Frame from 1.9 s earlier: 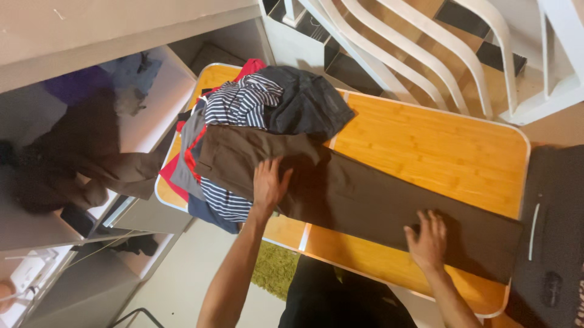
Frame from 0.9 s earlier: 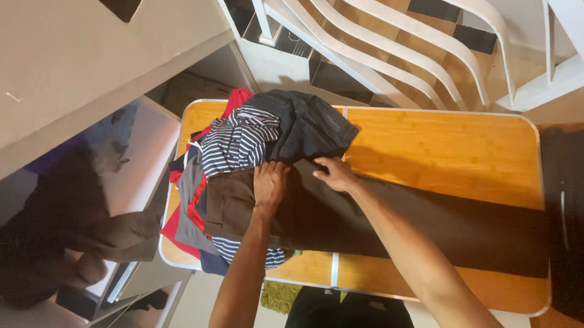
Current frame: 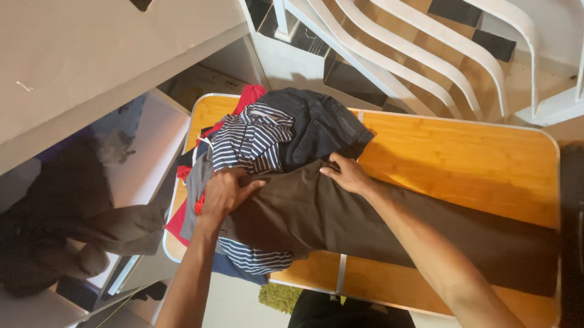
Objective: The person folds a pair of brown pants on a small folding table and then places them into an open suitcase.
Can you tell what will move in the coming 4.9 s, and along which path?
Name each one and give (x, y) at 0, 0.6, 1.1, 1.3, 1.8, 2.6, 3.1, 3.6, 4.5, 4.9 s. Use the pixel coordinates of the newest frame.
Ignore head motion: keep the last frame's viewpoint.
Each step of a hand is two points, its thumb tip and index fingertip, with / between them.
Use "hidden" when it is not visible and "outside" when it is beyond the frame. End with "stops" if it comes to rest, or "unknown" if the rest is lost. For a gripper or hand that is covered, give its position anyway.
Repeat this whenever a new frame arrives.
left hand: (263, 184)/(245, 178) (313, 188)/(312, 169) (320, 191)/(310, 164) (318, 190)/(309, 163) (331, 194)/(327, 170) (367, 235)/(366, 210) (334, 234)/(319, 209) (343, 244)/(328, 218) (386, 246)/(373, 222) (432, 229)/(426, 205)
right hand: (323, 170)/(331, 162) (317, 191)/(321, 176) (378, 182)/(381, 175) (373, 182)/(378, 181) (369, 186)/(375, 173) (376, 230)/(385, 210) (382, 241)/(401, 219) (392, 248)/(406, 226) (465, 245)/(490, 232) (446, 233)/(455, 211)

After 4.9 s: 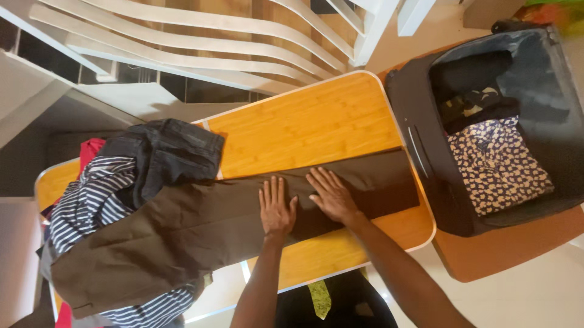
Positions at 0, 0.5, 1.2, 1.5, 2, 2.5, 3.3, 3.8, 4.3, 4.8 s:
brown pants: (242, 217) (242, 217) (242, 217) (242, 217) (246, 212) (245, 213) (229, 218) (227, 221) (227, 223) (222, 224)
left hand: (296, 198)/(283, 180) (333, 208)/(314, 187) (346, 211)/(329, 190) (370, 217)/(358, 194) (370, 222)/(360, 198) (368, 211)/(354, 194) (362, 186)/(359, 180) (350, 190)/(355, 189) stops
right hand: (311, 196)/(310, 173) (344, 191)/(349, 167) (399, 184)/(410, 165) (402, 200)/(423, 182) (400, 183)/(410, 177) (394, 178)/(401, 170) (365, 186)/(369, 175) (359, 180)/(358, 170) (366, 181)/(364, 173) (367, 189)/(354, 178)

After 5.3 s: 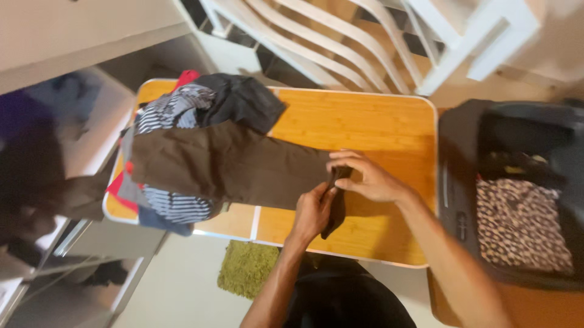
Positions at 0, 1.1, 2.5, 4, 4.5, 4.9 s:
brown pants: (246, 170) (187, 180) (208, 175) (329, 187) (326, 192) (326, 192)
left hand: (332, 188)/(332, 190) (158, 197)/(159, 194) (154, 175)/(127, 170) (265, 182)/(256, 172) (329, 192)/(326, 174) (324, 186)/(312, 165)
right hand: (338, 180)/(334, 161) (168, 148)/(171, 143) (275, 165)/(287, 154) (399, 189)/(407, 185) (353, 190)/(362, 175) (369, 191)/(379, 169)

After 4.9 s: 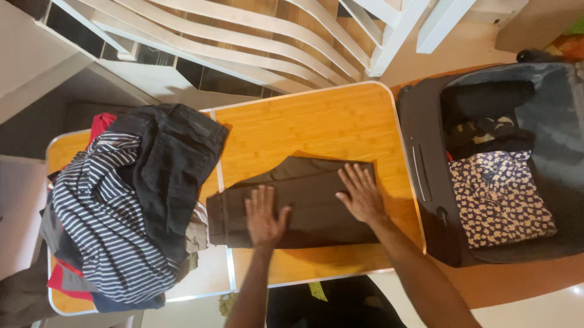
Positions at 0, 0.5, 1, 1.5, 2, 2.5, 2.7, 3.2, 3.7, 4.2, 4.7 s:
left hand: (288, 206)/(269, 186) (308, 214)/(292, 195) (280, 231)/(257, 211) (299, 233)/(277, 215) (254, 235)/(226, 223) (265, 202)/(248, 181) (248, 201)/(223, 183) (247, 203)/(220, 185) (271, 206)/(252, 188) (285, 159)/(271, 140) (291, 176)/(294, 169)
right hand: (337, 193)/(341, 168) (324, 205)/(329, 183) (330, 231)/(337, 204) (322, 233)/(330, 208) (312, 243)/(312, 219) (276, 208)/(272, 186) (283, 203)/(285, 177) (277, 192)/(275, 167) (297, 192)/(299, 166) (319, 188)/(318, 172) (308, 183)/(311, 158)

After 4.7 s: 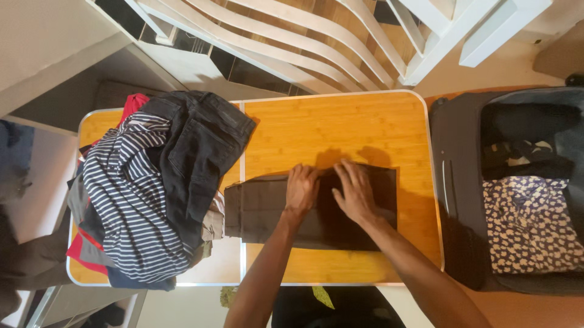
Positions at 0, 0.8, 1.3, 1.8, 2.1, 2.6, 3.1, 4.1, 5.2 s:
brown pants: (313, 209) (311, 210) (314, 213) (323, 194) (314, 184) (313, 185) (313, 185) (313, 185) (318, 182)
left hand: (317, 180)/(321, 172) (321, 197)/(310, 180) (327, 201)/(314, 183) (337, 195)/(338, 173) (328, 190)/(336, 170) (326, 221)/(322, 201) (307, 252)/(295, 233) (307, 280)/(301, 255) (299, 269)/(301, 262)
right hand: (334, 188)/(340, 164) (323, 202)/(318, 178) (340, 205)/(334, 182) (352, 222)/(358, 197) (343, 220)/(350, 199) (332, 222)/(335, 194) (335, 230)/(334, 208) (343, 258)/(344, 234) (346, 260)/(345, 255)

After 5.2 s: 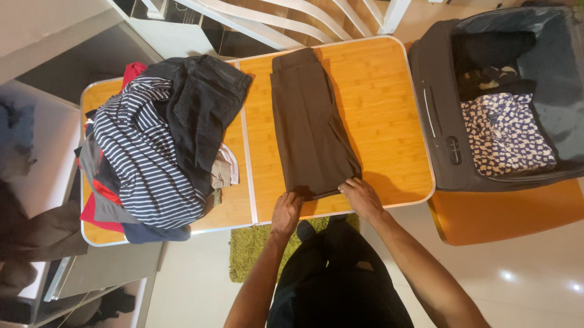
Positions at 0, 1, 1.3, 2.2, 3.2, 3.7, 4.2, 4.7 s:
brown pants: (310, 128) (311, 126) (308, 126) (305, 124) (304, 118) stops
left hand: (301, 204)/(302, 197) (298, 201)/(300, 189) (295, 201)/(297, 189) (291, 188)/(295, 179) (298, 183)/(299, 178) (297, 176)/(295, 175) (295, 176)/(297, 170) (291, 179)/(292, 170)
right hand: (344, 191)/(342, 188) (344, 193)/(338, 183) (345, 192)/(337, 183) (337, 177)/(359, 136) (336, 171)/(341, 169) (337, 171)/(338, 168) (337, 167)/(341, 164) (339, 168)/(337, 160)

